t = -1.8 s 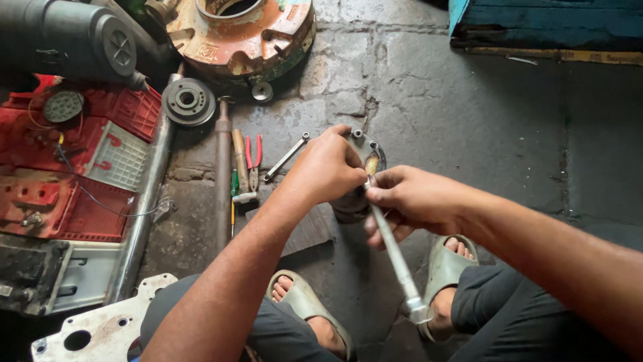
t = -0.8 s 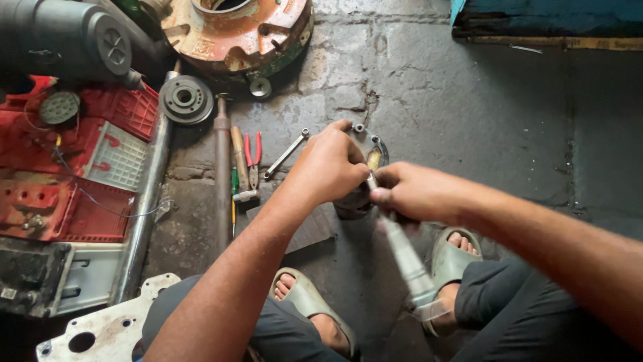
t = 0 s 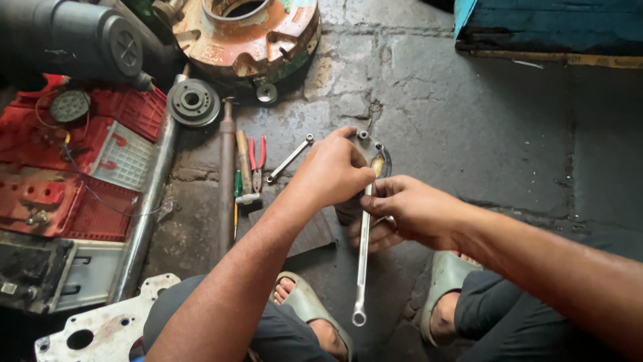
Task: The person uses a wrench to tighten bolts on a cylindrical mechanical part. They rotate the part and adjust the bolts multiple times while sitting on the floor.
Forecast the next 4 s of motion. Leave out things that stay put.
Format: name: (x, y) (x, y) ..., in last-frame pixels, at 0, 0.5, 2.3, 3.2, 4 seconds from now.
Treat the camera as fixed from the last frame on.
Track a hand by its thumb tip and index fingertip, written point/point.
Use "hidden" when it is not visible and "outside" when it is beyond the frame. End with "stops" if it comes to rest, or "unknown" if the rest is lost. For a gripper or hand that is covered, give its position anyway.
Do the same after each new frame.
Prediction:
long silver double-ended ring wrench: (364, 251) (347, 258) hidden (425, 251) (390, 261)
left hand: (367, 173)/(359, 174) (363, 183)/(359, 176) (372, 154)/(356, 126) (376, 176)/(359, 181) (374, 182)/(364, 176)
right hand: (363, 197)/(358, 205) (357, 205)/(350, 218) unknown

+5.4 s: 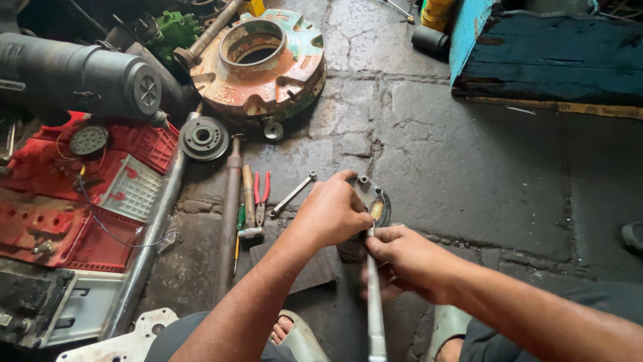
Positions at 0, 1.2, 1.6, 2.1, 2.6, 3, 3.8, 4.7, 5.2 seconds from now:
long silver double-ended ring wrench: (374, 297) (435, 204) (438, 206) (419, 170) (374, 216) (330, 260) (439, 183) (392, 277) (447, 196)
dark cylindrical starter motor: (360, 221) (366, 222) (371, 223) (370, 218) (359, 221) (359, 221) (370, 224) (375, 217) (375, 225)
left hand: (366, 220)/(358, 213) (377, 214)/(350, 169) (375, 223)/(344, 167) (381, 215)/(338, 162) (249, 114)/(238, 105) (332, 164)/(336, 156) (379, 209)/(369, 213) (372, 193)/(370, 186) (381, 209)/(382, 205)
right hand: (368, 239)/(363, 254) (390, 220)/(397, 215) (406, 229)/(405, 220) (433, 132)/(442, 142) (301, 164)/(306, 163) (265, 316)/(281, 312) (470, 183)/(476, 178) (387, 309)/(385, 288) (450, 185)/(430, 192)

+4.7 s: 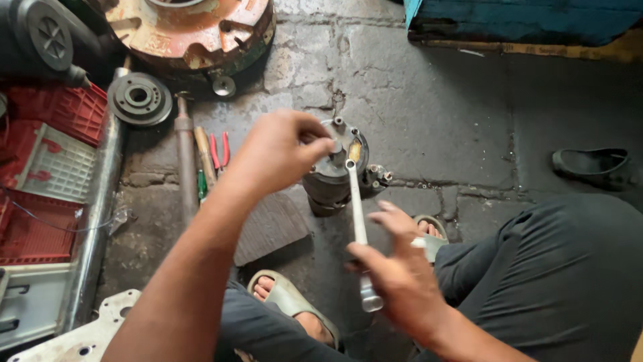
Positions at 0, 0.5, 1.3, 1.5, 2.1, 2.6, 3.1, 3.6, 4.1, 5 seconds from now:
long silver double-ended ring wrench: (360, 231) (407, 142) (410, 62) (404, 64) (405, 66) (401, 74) (399, 79) (395, 84) (394, 86) (394, 92)
dark cylindrical starter motor: (337, 171) (338, 180) (329, 137) stops
left hand: (332, 144)/(328, 137) (342, 162)/(342, 157) (349, 154)/(336, 153) (345, 147)/(328, 156) (339, 158)/(324, 146) (335, 164)/(328, 148) (335, 165)/(333, 154) (338, 162)/(334, 152) (339, 158)/(325, 147) (338, 164)/(335, 141)
right hand: (357, 264)/(354, 244) (410, 129)/(390, 140) (403, 45)/(399, 81) (397, 52)/(394, 89) (397, 53)/(395, 92) (392, 62)/(392, 99) (389, 67)/(389, 104) (386, 72)/(388, 107) (385, 74)/(388, 110) (385, 79)/(386, 114)

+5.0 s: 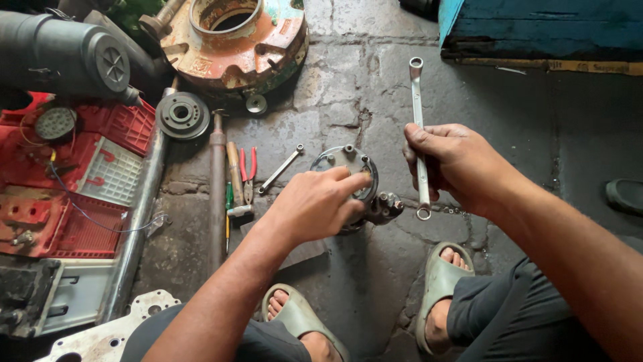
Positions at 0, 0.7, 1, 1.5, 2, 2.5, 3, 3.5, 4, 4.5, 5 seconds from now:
long silver double-ended ring wrench: (419, 139) (419, 138) (417, 139) (407, 149) (407, 147) (404, 159) (400, 175) (402, 163) (507, 154) (623, 144) (602, 125)
small metal nut: hidden hidden hidden (349, 177) (365, 168) (372, 179) (375, 181) (384, 182) (398, 274) (431, 277) hidden
left hand: (361, 206)/(359, 182) (361, 203)/(350, 185) (358, 198)/(353, 184) (346, 188)/(351, 171) (362, 180)/(359, 164) (360, 185)/(366, 171) (365, 186)/(368, 179) (374, 186)/(377, 176) (400, 282)/(398, 269) (427, 281)/(431, 276) (435, 234)/(426, 225)
right hand: (410, 126)/(410, 160) (409, 126)/(411, 161) (408, 127)/(410, 163) (395, 164)/(386, 165) (376, 172)/(372, 165) (382, 185)/(378, 174) (386, 186)/(385, 180) (394, 169)/(398, 201) (574, 58)/(539, 100) outside/(623, 112) (618, 89)/(581, 119)

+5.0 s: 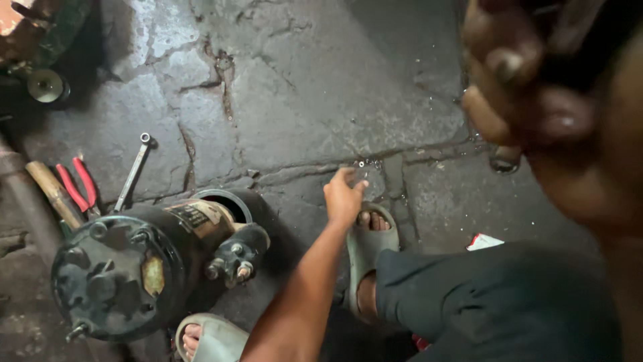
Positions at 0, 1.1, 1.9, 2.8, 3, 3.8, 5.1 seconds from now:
long silver double-ended ring wrench: (548, 70) (210, 152) (266, 167) (225, 280) (221, 281) (217, 268) (216, 243)
dark cylindrical starter motor: (151, 263) (151, 263) (151, 263) (151, 263) (151, 263) (143, 276) (171, 237)
left hand: (362, 185)/(350, 176) (107, 231)/(96, 201) (143, 198)/(157, 175) (149, 189)/(157, 167) (149, 193)/(164, 162) (150, 297)/(98, 208) (246, 242)/(113, 195)
right hand: outside/(511, 59) (196, 144)/(200, 163) (291, 142)/(270, 159) (247, 340)/(238, 310) (253, 335)/(241, 307) (223, 291)/(207, 243) (210, 238)/(249, 288)

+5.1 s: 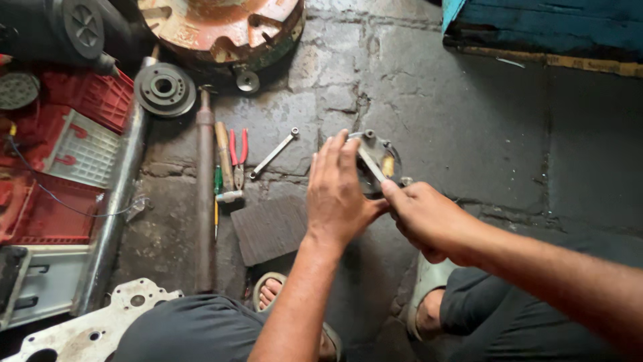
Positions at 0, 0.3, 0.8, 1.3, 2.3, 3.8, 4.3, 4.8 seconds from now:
long silver double-ended ring wrench: (388, 186) (388, 185) (393, 180) (383, 198) (374, 220) (398, 158) (396, 153) (386, 165)
dark cylindrical starter motor: (369, 171) (365, 174) (364, 173) (355, 187) (354, 192) (353, 184) (348, 191) (350, 191)
left hand: (398, 196)/(354, 136) (400, 192)/(342, 143) (401, 194)/(340, 148) (333, 171)/(327, 141) (338, 161)/(354, 141) (334, 161)/(348, 136) (325, 164)/(321, 156) (323, 167)/(315, 169)
right hand: (385, 182)/(398, 221) (380, 182)/(392, 221) (384, 178)/(419, 213) (383, 198)/(391, 230) outside (395, 161)/(401, 157) (355, 165)/(361, 157) (343, 168)/(364, 173)

